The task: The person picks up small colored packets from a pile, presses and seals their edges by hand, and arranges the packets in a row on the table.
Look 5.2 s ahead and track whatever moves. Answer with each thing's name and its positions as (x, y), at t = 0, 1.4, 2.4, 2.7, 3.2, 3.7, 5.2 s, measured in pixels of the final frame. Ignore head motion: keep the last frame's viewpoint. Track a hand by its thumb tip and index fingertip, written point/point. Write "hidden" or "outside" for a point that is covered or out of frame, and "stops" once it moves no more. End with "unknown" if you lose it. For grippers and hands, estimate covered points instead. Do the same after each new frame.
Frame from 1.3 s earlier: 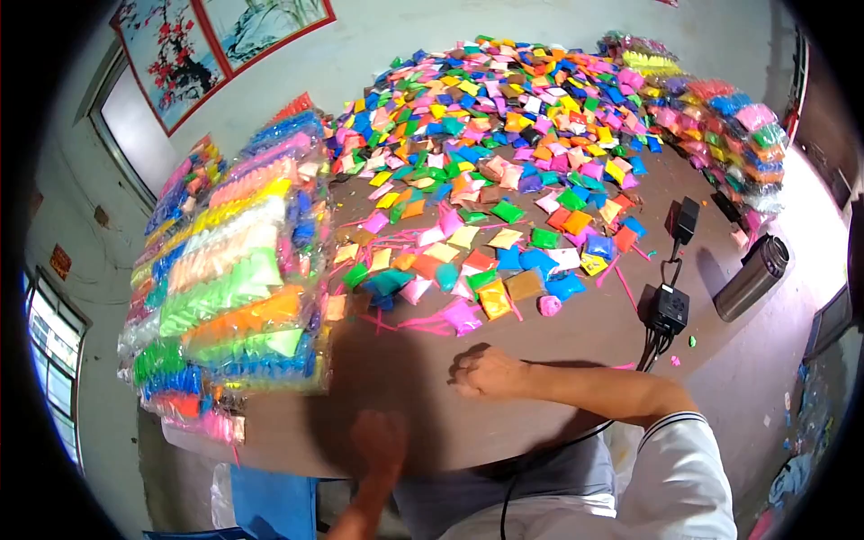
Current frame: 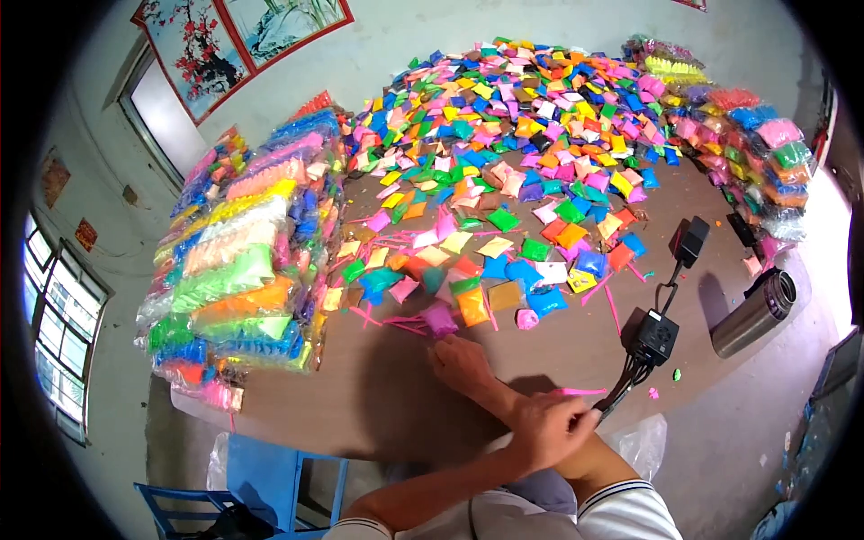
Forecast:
red clay packet: (620, 255) (620, 255) (620, 255) (620, 255) (620, 255) (614, 252) (532, 261)
left hand: (592, 413)/(578, 414) (587, 519)/(555, 506) (533, 473)/(529, 473) (432, 379)/(428, 381) (409, 366)/(401, 371) stops
right hand: (432, 351)/(442, 355) (426, 355)/(433, 349) (427, 354)/(438, 353) (444, 334)/(454, 337) (645, 254)/(660, 252) (626, 252)/(635, 256) (535, 264)/(546, 251)

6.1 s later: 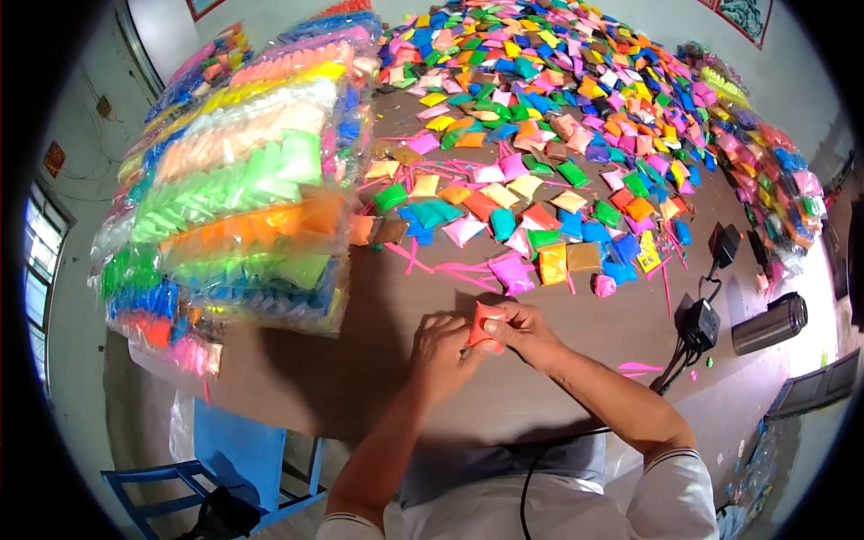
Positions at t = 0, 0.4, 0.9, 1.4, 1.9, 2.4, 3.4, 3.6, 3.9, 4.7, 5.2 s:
right hand: (489, 323)/(480, 322) (483, 326)/(480, 338) (491, 318)/(484, 331) (485, 330)/(480, 331) (493, 319)/(487, 335) (493, 323)/(484, 335) (507, 326)/(499, 324) (496, 329)/(494, 327) (489, 332)/(492, 332) (497, 320)/(486, 318) (491, 329)/(480, 327)

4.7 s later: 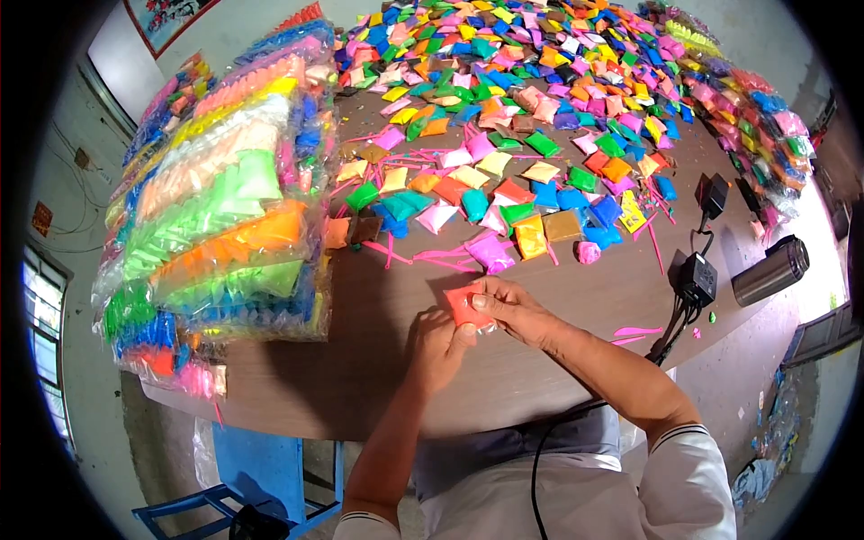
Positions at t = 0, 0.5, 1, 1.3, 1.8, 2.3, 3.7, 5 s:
red clay packet: (468, 306) (471, 311) (475, 314) (477, 310) (476, 306) (480, 314) (356, 318) (354, 318)
red clay packet: (450, 190) (450, 190) (450, 190) (450, 190) (450, 190) (450, 190) (450, 190) (456, 228)
left hand: (473, 326)/(474, 327) (480, 333)/(478, 325) (483, 335)/(481, 331) (481, 330)/(482, 330) (485, 336)/(483, 331) (486, 335)/(479, 333) (481, 345)/(470, 333) (480, 335)/(471, 335)
right hand: (475, 302)/(465, 301) (470, 312)/(460, 311) (471, 316)/(463, 314) (475, 308)/(465, 307) (472, 312)/(466, 313) (473, 310)/(466, 319) (366, 310)/(358, 292) (474, 226)/(456, 213)

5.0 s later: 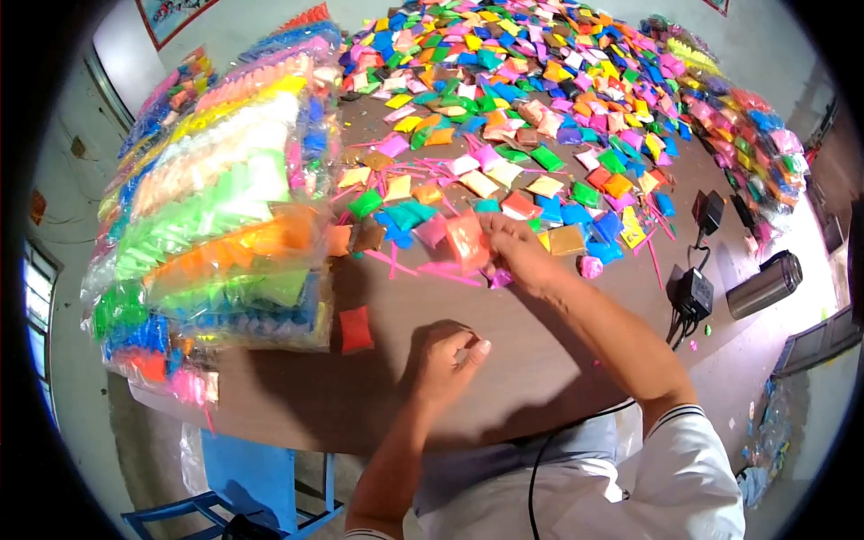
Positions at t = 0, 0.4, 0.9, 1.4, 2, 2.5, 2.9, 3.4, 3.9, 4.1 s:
red clay packet: (466, 240) (481, 326) (484, 326) (491, 332) stops
left hand: (487, 348)/(478, 348) (490, 340)/(490, 333) (493, 349)/(487, 339) (500, 351)/(492, 342) (487, 340)/(481, 347) (485, 341)/(477, 354) (483, 346)/(476, 353) (483, 344)/(480, 343) (482, 344)/(478, 350) (488, 344)/(478, 353)
right hand: (485, 239)/(467, 225) (493, 324)/(480, 317) (489, 324)/(482, 325) (486, 328)/(481, 330) (495, 333)/(483, 327) (509, 332)/(493, 320) (489, 332)/(495, 325) (486, 337)/(484, 336) (490, 318)/(485, 332) (493, 319)/(488, 333)

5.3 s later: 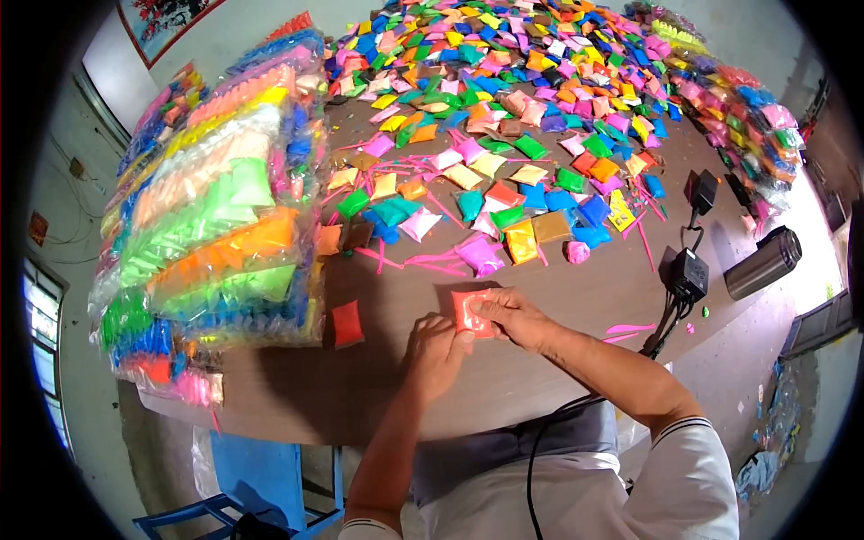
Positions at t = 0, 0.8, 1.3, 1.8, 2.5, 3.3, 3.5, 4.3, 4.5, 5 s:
red clay packet: (473, 313) (473, 310) (409, 298) (371, 321) stops
red clay packet: (504, 196) (504, 196) (504, 196) (504, 196) (504, 196) (501, 192) (518, 168) (468, 320) stops
left hand: (468, 331)/(461, 344) (463, 327)/(459, 345) (475, 342)/(467, 338) (467, 341)/(460, 324) (472, 340)/(462, 328) (478, 339)/(470, 343) (476, 339)/(467, 343) (473, 337)/(475, 324) stops
right hand: (474, 304)/(467, 315) (474, 319)/(467, 315) (414, 303)/(417, 297) (376, 321)/(379, 290) (388, 301)/(382, 290) (510, 195)/(515, 194) (532, 171)/(539, 169) (482, 329)/(490, 327) (484, 320)/(484, 321) (491, 312)/(489, 310)

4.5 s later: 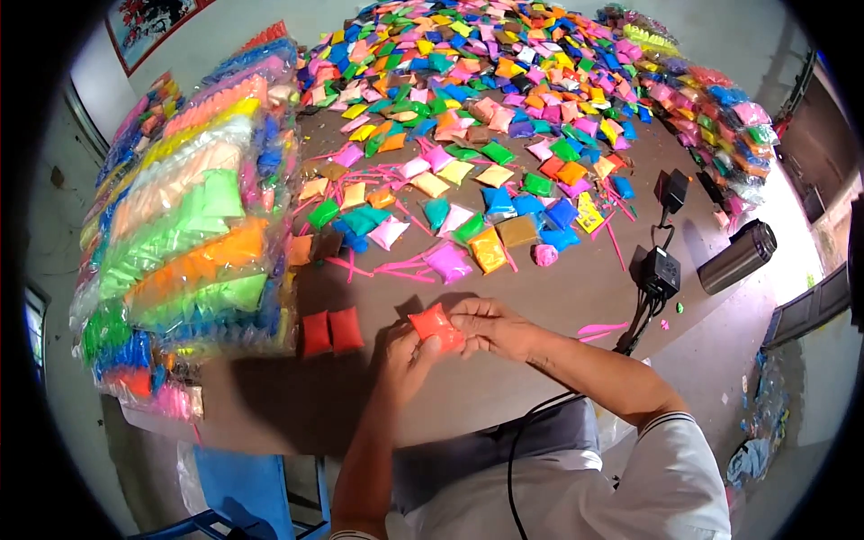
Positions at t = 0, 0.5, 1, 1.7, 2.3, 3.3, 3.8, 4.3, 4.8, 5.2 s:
left hand: (438, 339)/(440, 328) (442, 340)/(443, 332) (445, 344)/(440, 332) (450, 351)/(445, 336) (437, 340)/(434, 340) (433, 335)/(431, 340) (428, 332)/(431, 337) (434, 338)/(435, 339) (429, 337)/(431, 348) (427, 334)/(429, 344)
right hand: (453, 325)/(453, 325) (459, 317)/(457, 314) (437, 332)/(433, 333) (435, 332)/(436, 333) (444, 320)/(444, 328) (438, 331)/(433, 329) (442, 330)/(435, 314) (441, 327)/(441, 329) stops

